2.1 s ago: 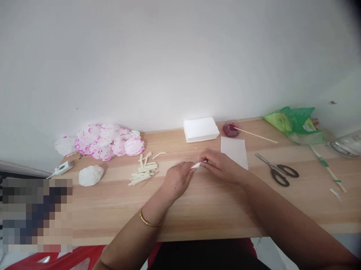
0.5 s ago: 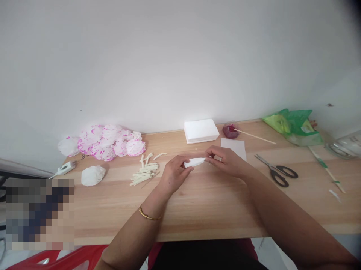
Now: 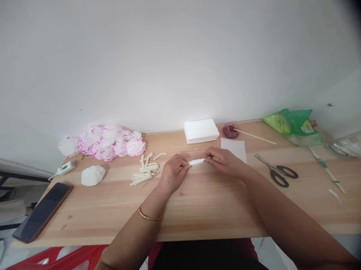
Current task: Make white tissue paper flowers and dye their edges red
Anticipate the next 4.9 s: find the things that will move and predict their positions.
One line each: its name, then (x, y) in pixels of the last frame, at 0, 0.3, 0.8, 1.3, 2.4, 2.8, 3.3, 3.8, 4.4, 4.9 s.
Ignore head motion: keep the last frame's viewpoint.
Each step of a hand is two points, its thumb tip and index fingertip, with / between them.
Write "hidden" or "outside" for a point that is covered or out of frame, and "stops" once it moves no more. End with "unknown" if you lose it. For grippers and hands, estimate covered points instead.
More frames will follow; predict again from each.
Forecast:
pleated white tissue bundle: (196, 161) (197, 162) (199, 162) (196, 167) (202, 170) (201, 172) (197, 167) (197, 166) (196, 167) (194, 170)
left hand: (191, 165)/(189, 169) (190, 166)/(188, 170) (190, 170)/(201, 167) (197, 172)/(190, 178) (199, 173)/(195, 177) (199, 175)/(193, 178) (194, 170)/(191, 173) (193, 170)/(192, 173) (192, 169)/(192, 174) (199, 174)/(197, 161)
right hand: (206, 159)/(207, 161) (206, 159)/(208, 161) (205, 160)/(206, 163) (203, 164)/(204, 166) (201, 174)/(199, 174) (201, 175)/(207, 175) (203, 165)/(203, 169) (204, 162)/(204, 166) (204, 164)/(205, 168) (201, 168)/(201, 172)

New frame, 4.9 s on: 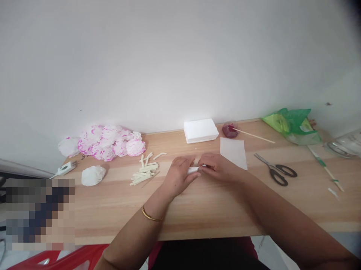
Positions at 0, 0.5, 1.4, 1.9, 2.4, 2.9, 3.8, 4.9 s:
pleated white tissue bundle: (193, 170) (196, 164) (202, 168) (182, 153) (183, 152) (191, 164) (182, 156) (188, 162)
white tissue sheet: (234, 152) (234, 152) (234, 152) (234, 152) (234, 152) (231, 149) (198, 157) (199, 160)
left hand: (199, 174)/(196, 161) (192, 168)/(194, 168) (193, 173)/(199, 174) (178, 159)/(182, 158) (181, 158)/(183, 157) (191, 164)/(191, 165) (193, 163)/(190, 162) (191, 167)/(188, 174)
right hand: (200, 168)/(200, 171) (203, 161)/(202, 163) (163, 158)/(162, 154) (166, 155)/(167, 155) (183, 163)/(183, 164) (229, 163)/(228, 165) (194, 163)/(197, 166) (195, 167)/(196, 169)

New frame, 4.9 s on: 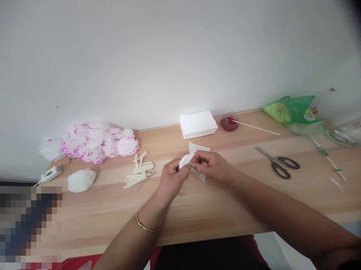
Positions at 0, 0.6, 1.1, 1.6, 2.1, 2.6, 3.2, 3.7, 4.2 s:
pleated white tissue bundle: (186, 160) (184, 160) (184, 161) (186, 161) (185, 161) (187, 162) (179, 158) (185, 161) (164, 151)
white tissue sheet: (198, 157) (196, 158) (195, 160) (196, 160) (195, 160) (195, 160) (194, 160) (195, 160) (195, 145)
left hand: (189, 166)/(186, 173) (190, 164)/(188, 170) (190, 165)/(188, 169) (191, 166)/(190, 170) (191, 165)/(189, 169) (192, 166)/(192, 169) (186, 163)/(185, 168) (192, 165)/(190, 169) (173, 154)/(172, 159)
right hand: (194, 166)/(195, 167) (193, 163)/(194, 166) (192, 165)/(195, 169) (192, 166)/(196, 168) (193, 165)/(195, 167) (191, 165)/(195, 168) (196, 161)/(199, 164) (193, 165)/(195, 166) (215, 141)/(217, 139)

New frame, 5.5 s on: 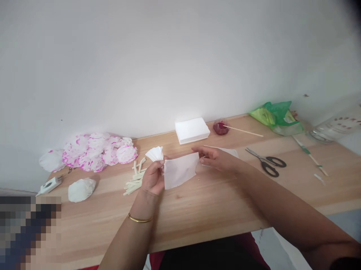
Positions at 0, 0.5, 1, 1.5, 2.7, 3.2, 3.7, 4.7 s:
pleated white tissue bundle: (155, 154) (156, 154) (154, 154) (165, 169) (184, 165) (188, 166) (186, 162) (186, 164)
thin white tissue ply: (180, 170) (181, 172) (181, 167) (185, 167) (204, 182) (198, 184) (192, 182) (192, 185)
left hand: (166, 163)/(164, 167) (167, 163)/(166, 164) (168, 158)/(163, 163) (173, 163)/(173, 160) (195, 168)/(187, 178) (199, 172)/(195, 174) (196, 166)/(193, 170) (194, 167)/(192, 172)
right hand: (200, 161)/(192, 149) (200, 160)/(195, 162) (199, 161)/(202, 165) (196, 167)/(202, 167) (197, 171)/(193, 175) (198, 167)/(201, 170) (196, 165)/(199, 169) (195, 168)/(195, 170)

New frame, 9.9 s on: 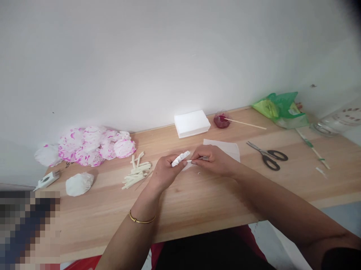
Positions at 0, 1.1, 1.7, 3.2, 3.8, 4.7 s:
pleated white tissue bundle: (180, 158) (181, 159) (181, 159) (186, 162) (196, 174) (193, 159)
thin white tissue ply: (188, 164) (193, 162) (189, 165) (200, 156) (185, 157) (189, 147)
left hand: (188, 162)/(186, 165) (186, 162)/(187, 162) (188, 162)/(187, 165) (184, 160)/(194, 166) (195, 170)/(204, 183) (189, 165)/(193, 163)
right hand: (193, 161)/(193, 165) (193, 164)/(192, 161) (191, 165)/(192, 165) (200, 164)/(191, 158) (203, 176)/(194, 168) (196, 161)/(193, 157)

